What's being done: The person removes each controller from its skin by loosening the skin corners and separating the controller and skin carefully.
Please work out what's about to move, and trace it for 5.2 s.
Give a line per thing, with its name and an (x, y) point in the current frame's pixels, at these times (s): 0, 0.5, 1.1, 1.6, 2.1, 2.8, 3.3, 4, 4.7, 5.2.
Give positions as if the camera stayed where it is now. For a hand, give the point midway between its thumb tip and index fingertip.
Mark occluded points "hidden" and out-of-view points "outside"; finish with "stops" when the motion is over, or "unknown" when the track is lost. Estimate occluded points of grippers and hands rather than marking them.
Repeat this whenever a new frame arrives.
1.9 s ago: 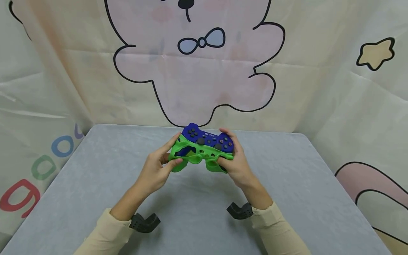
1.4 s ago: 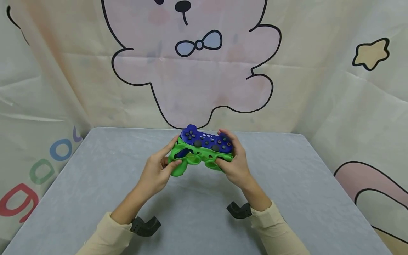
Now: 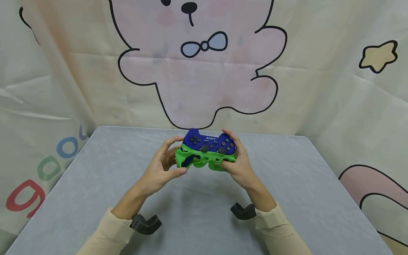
blue game controller: (208, 144) (207, 142) (209, 142) (207, 141) (207, 142) (206, 142) (207, 143) (209, 140) (215, 136) (214, 135)
left hand: (188, 153) (183, 145) (184, 162) (180, 164) (183, 163) (181, 153) (182, 155) (184, 148) (185, 149) (195, 156)
right hand: (224, 146) (220, 144) (222, 145) (221, 144) (222, 145) (221, 145) (222, 146) (224, 143) (232, 140) (232, 139)

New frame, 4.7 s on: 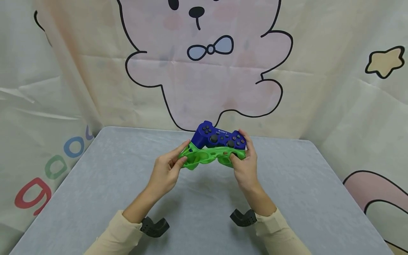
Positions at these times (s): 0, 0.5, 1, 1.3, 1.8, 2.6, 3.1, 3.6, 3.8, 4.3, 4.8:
blue game controller: (221, 138) (219, 137) (212, 141) (209, 143) (205, 145) (198, 145) (196, 139) (198, 142) stops
green silicone controller skin: (211, 154) (214, 161) (210, 164) (208, 164) (206, 165) (207, 161) (206, 152) (210, 157) (211, 158) stops
left hand: (191, 150) (200, 157) (195, 155) (190, 152) (183, 146) (184, 156) (181, 153) (182, 153) (180, 149) stops
right hand: (237, 142) (237, 142) (228, 144) (225, 145) (222, 146) (226, 147) (225, 145) (225, 149) stops

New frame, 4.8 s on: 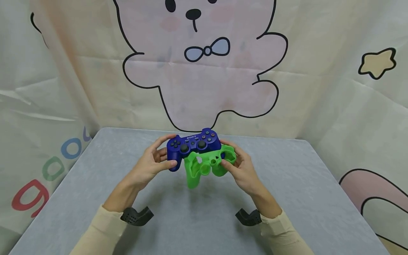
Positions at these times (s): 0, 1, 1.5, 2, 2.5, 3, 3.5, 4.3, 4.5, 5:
blue game controller: (193, 143) (185, 138) (179, 131) (179, 130) (178, 132) (176, 133) (174, 134) stops
green silicone controller skin: (208, 161) (218, 160) stops
left hand: (178, 149) (166, 138) (162, 132) (164, 129) (163, 131) (163, 131) (161, 131) (157, 130) (156, 127) (181, 136)

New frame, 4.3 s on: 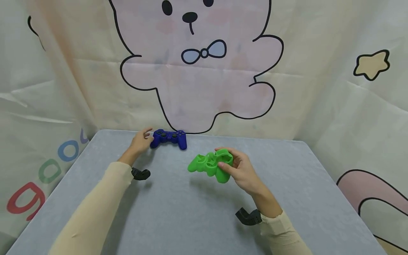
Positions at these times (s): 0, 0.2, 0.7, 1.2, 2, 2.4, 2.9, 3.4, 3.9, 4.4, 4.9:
green silicone controller skin: (211, 163) (211, 163) (212, 163) (210, 165) (206, 170) (207, 167) (205, 163) (207, 166) (213, 165) (219, 163) (222, 156)
left hand: (154, 132) (153, 128) (178, 138) (201, 155) (201, 164) (191, 166) (192, 156) (189, 162) (199, 157) (204, 157) (207, 153)
right hand: (219, 158) (220, 158) (219, 158) (218, 159) (218, 158) (223, 158) (222, 155) (225, 163) (228, 159) (237, 157) (242, 153)

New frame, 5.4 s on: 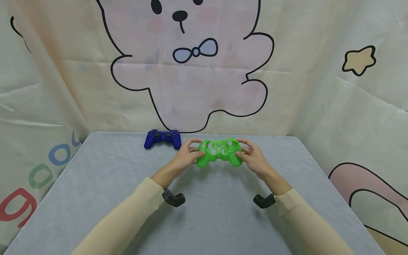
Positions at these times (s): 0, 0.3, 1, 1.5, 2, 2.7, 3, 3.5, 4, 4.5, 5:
left hand: (206, 147) (207, 146) (208, 142) (210, 144) (209, 146) (207, 148) (207, 148) (203, 146) (195, 141) (187, 139) (181, 136)
right hand: (239, 147) (239, 145) (239, 141) (240, 143) (237, 144) (236, 144) (237, 144) (239, 143) (234, 141) (225, 140) (213, 139)

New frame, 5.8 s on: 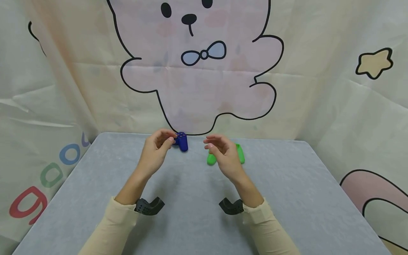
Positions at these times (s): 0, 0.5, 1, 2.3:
left hand: (176, 136) (162, 135) (157, 135) unknown
right hand: (209, 141) (199, 140) (187, 140) unknown

